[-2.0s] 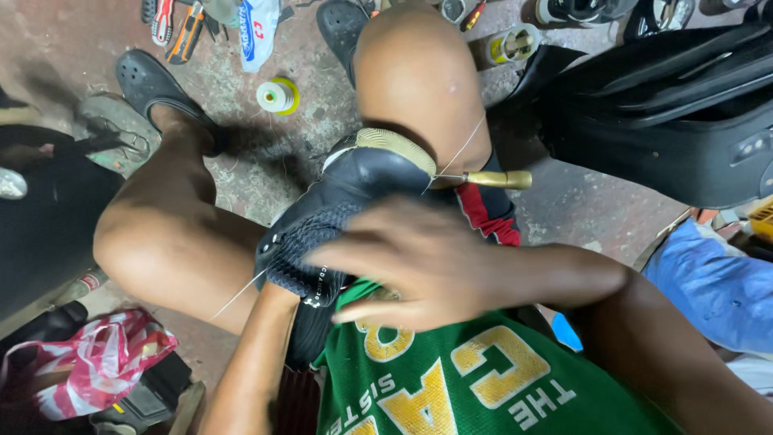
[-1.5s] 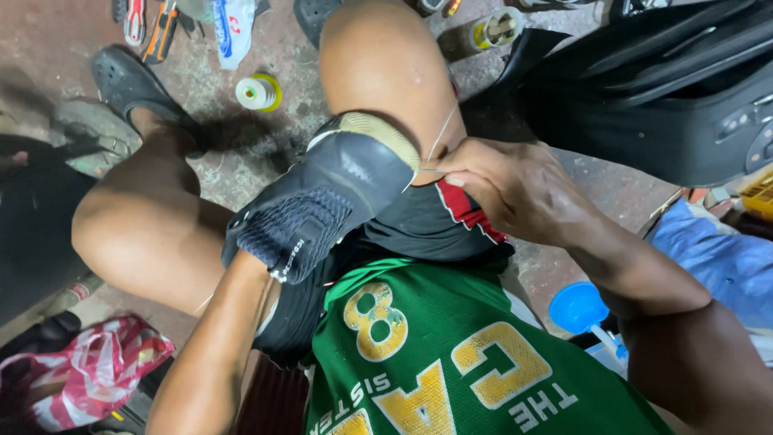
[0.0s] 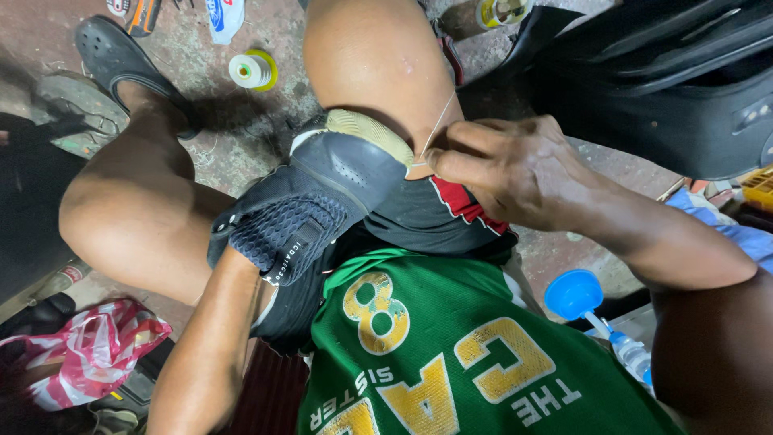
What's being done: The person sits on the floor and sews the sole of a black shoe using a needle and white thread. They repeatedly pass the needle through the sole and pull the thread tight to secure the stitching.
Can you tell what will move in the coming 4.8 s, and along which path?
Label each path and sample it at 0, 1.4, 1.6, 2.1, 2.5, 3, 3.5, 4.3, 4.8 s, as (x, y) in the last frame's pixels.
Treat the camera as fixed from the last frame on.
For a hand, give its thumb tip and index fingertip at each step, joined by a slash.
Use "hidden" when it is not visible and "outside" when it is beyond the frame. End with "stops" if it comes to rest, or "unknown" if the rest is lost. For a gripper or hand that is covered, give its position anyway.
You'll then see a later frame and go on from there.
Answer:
black sneaker with tan sole: (316, 199) (272, 214) (286, 192) (260, 227) (253, 215) (318, 178) (306, 195) stops
brass-handled stitching awl: (437, 162) (441, 197) (435, 203) (399, 215) (415, 217) (450, 199) (440, 186) (429, 172) (418, 174)
white thread: (437, 124) (225, 284) (229, 295) (259, 258) (266, 279) (430, 133) (437, 109) (431, 128) (431, 133)
left hand: (208, 239)/(191, 264) (189, 297)/(193, 282) (166, 318)/(172, 307) (249, 272)/(239, 251) (243, 302)/(240, 294) (266, 253)/(277, 250) (295, 212)/(301, 204) (305, 195)/(314, 186) (302, 195)/(311, 184)
right hand: (475, 171)/(414, 168) (331, 301)/(307, 242) (243, 293)/(198, 236) (266, 249)/(223, 219) (261, 252)/(220, 226) (268, 273)/(217, 230) (380, 233)/(374, 172) (437, 186)/(432, 170) (438, 184)/(418, 172)

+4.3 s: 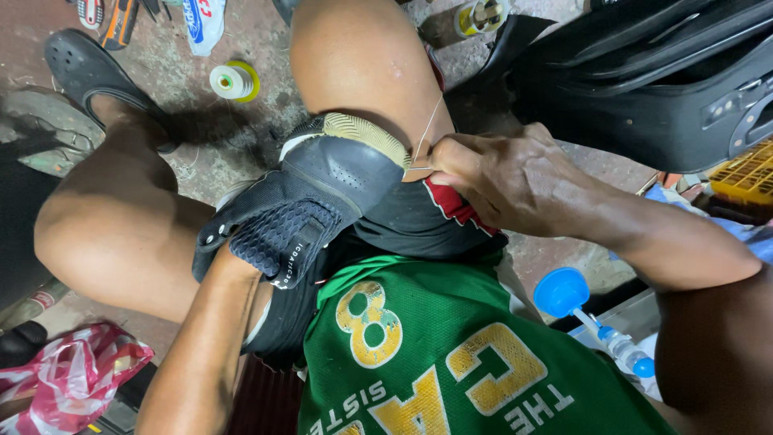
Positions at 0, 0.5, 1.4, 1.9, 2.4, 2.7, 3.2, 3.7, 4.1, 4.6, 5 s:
brass-handled stitching awl: (435, 168) (424, 170) (411, 167) (418, 166) (426, 164) (467, 141) (458, 165) (426, 173) hidden hidden hidden
white thread: (428, 128) (428, 133) (431, 114) (425, 112) (416, 143) (429, 154) (433, 160) (411, 180) (432, 200) (432, 182) (429, 184)
left hand: (304, 200)/(312, 190) (300, 200)/(309, 189) (304, 199)/(316, 184) (304, 196)/(316, 180) (293, 206)/(306, 187) (219, 277)/(223, 251) (422, 198)/(429, 177) (408, 200)/(401, 170) (443, 212)/(443, 130) (449, 211)/(424, 134) (452, 205)/(416, 122)
right hand: (445, 181)/(438, 165) (446, 178)/(426, 167) (404, 185)/(415, 162) (403, 184)/(413, 165) (414, 183)/(467, 163) (459, 143)/(505, 137) (456, 169)/(498, 160) (428, 181)/(436, 163) (435, 202)/(434, 186) (657, 18)/(649, 23) (468, 180)/(450, 156)

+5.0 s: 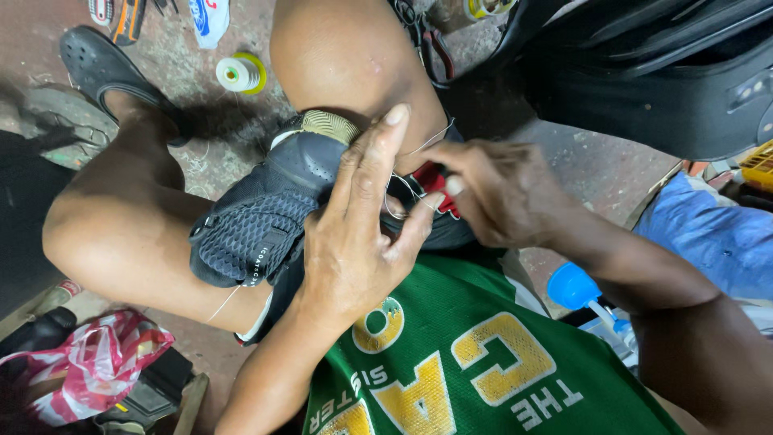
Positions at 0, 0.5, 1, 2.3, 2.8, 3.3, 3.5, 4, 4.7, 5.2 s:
black sneaker with tan sole: (272, 199) (272, 199) (244, 218) (297, 195) (299, 194) (295, 200) (290, 203) (294, 195) (320, 169) (299, 197)
brass-handled stitching awl: hidden (475, 178) hidden hidden hidden hidden hidden hidden hidden (476, 67)
white thread: (413, 175) (430, 169) (271, 285) (427, 123) (407, 162) (177, 287) (437, 100) (400, 169) (200, 251) (169, 269)
left hand: (436, 197)/(389, 114) (215, 278)/(179, 263) (257, 292)/(229, 302) (252, 253)/(246, 242) (267, 236)/(255, 227) (276, 248)/(273, 229) (283, 250)/(273, 238) (238, 282)/(228, 288) (393, 182)/(307, 96) (116, 345)/(75, 334)
right hand: (456, 170)/(436, 147) (455, 199)/(445, 138) (373, 186)/(393, 116) (434, 209)/(431, 92) (403, 194)/(405, 140) (425, 172)/(425, 182) (369, 182)/(389, 183) (376, 144)/(391, 154) (387, 81)/(404, 122) (471, 73)/(461, 64)

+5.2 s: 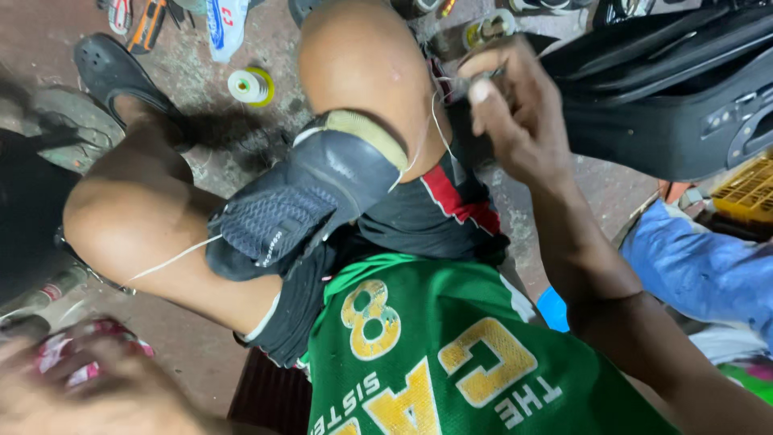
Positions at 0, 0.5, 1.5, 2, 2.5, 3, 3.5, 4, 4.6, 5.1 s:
black sneaker with tan sole: (308, 193) (291, 200) (289, 252) (310, 237) (328, 226) (352, 209) stops
brass-handled stitching awl: (473, 85) (414, 157) (362, 200) (331, 225) (365, 198) (412, 170) (406, 159) (405, 169) hidden hidden
white thread: (175, 259) (183, 255) (152, 301) (161, 289) (175, 281) (199, 278) (203, 263) stops
left hand: (117, 329)/(79, 316) (279, 230)/(295, 188) (176, 254)/(272, 193) (193, 244)/(294, 186) (219, 232)/(311, 180) (290, 212)/(334, 186) (301, 217)/(340, 183) (311, 222)/(341, 184) (319, 222)/(349, 201) (323, 221)/(353, 201)
right hand: (469, 89)/(460, 82) (371, 156)/(354, 128) (384, 206)/(368, 195) (383, 224)/(332, 221) (424, 204)/(373, 195) (448, 177)/(408, 166) (460, 176)/(408, 160) (445, 173)/(411, 162) (427, 169)/(414, 169) (428, 172)/(412, 165)

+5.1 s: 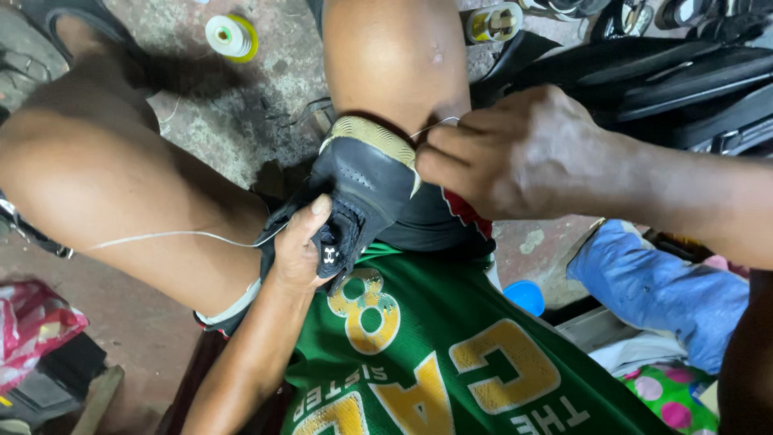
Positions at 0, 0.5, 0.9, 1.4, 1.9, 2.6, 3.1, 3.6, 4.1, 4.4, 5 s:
black sneaker with tan sole: (356, 193) (354, 195) (356, 195) (361, 194) (354, 166) (294, 201) (290, 188) (308, 173) (329, 168) (324, 175) (299, 197)
brass-handled stitching awl: hidden hidden hidden hidden (511, 140) (482, 164) (464, 175) (495, 169) (508, 160) (474, 174) (478, 197)
white thread: (179, 233) (176, 233) (177, 231) (170, 234) (150, 231) (217, 264) (228, 238) (263, 250) (455, 122) (440, 125) (429, 132)
left hand: (321, 202)/(353, 183) (325, 199)/(356, 175) (326, 199)/(357, 178) (299, 199)/(347, 175) (239, 189)/(348, 185) (147, 301)/(142, 308) (164, 303)/(157, 284) (228, 299)/(221, 282) (265, 241)/(273, 244) (290, 240)/(290, 228) (298, 212)/(301, 199)
right hand: (454, 165)/(440, 156) (446, 170)/(433, 158) (438, 167)/(420, 152) (447, 165)/(442, 156) (305, 283)/(289, 218) (328, 188)/(316, 141) (315, 198)/(300, 149) (290, 217)/(260, 166) (276, 255)/(233, 207) (301, 267)/(243, 227) (369, 325)/(345, 259)

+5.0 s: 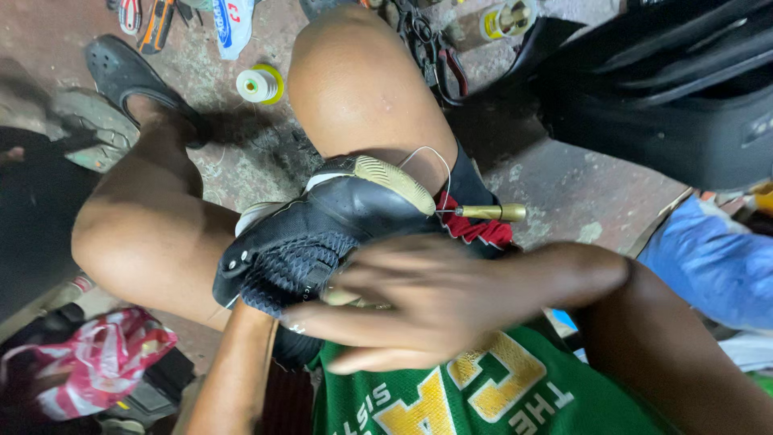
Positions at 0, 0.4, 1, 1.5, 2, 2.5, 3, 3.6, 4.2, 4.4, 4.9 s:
black sneaker with tan sole: (320, 230) (310, 240) (307, 227) (307, 216) (311, 206) (308, 206) (308, 210) (302, 214) (304, 221) (301, 227) (301, 227)
brass-handled stitching awl: (488, 211) (457, 212) (450, 205) (440, 188) (435, 182) (428, 175) (422, 168) (443, 154) (464, 140) (458, 160) hidden
white thread: (432, 155) (446, 146) (441, 144) (437, 135) (432, 132) (426, 128) (407, 177) (400, 184) (429, 163) (427, 166) (434, 153)
left hand: (319, 244)/(323, 231) (307, 249)/(312, 235) (312, 226)/(319, 211) (308, 215)/(317, 198) (309, 216)/(320, 198) (306, 210)/(320, 191) (306, 209)/(322, 188) (299, 222)/(319, 199) (231, 281)/(241, 251) (228, 293)/(207, 283) (417, 201)/(422, 179)
right hand: (356, 356)/(316, 309) (461, 215)/(456, 202) (458, 210)/(458, 201) (465, 200)/(457, 186) (434, 197)/(420, 175) (401, 192)/(429, 171) (406, 187)/(467, 164) (406, 191)/(434, 166) (461, 153)/(497, 137) (458, 166)/(489, 151) (454, 199)/(452, 181)

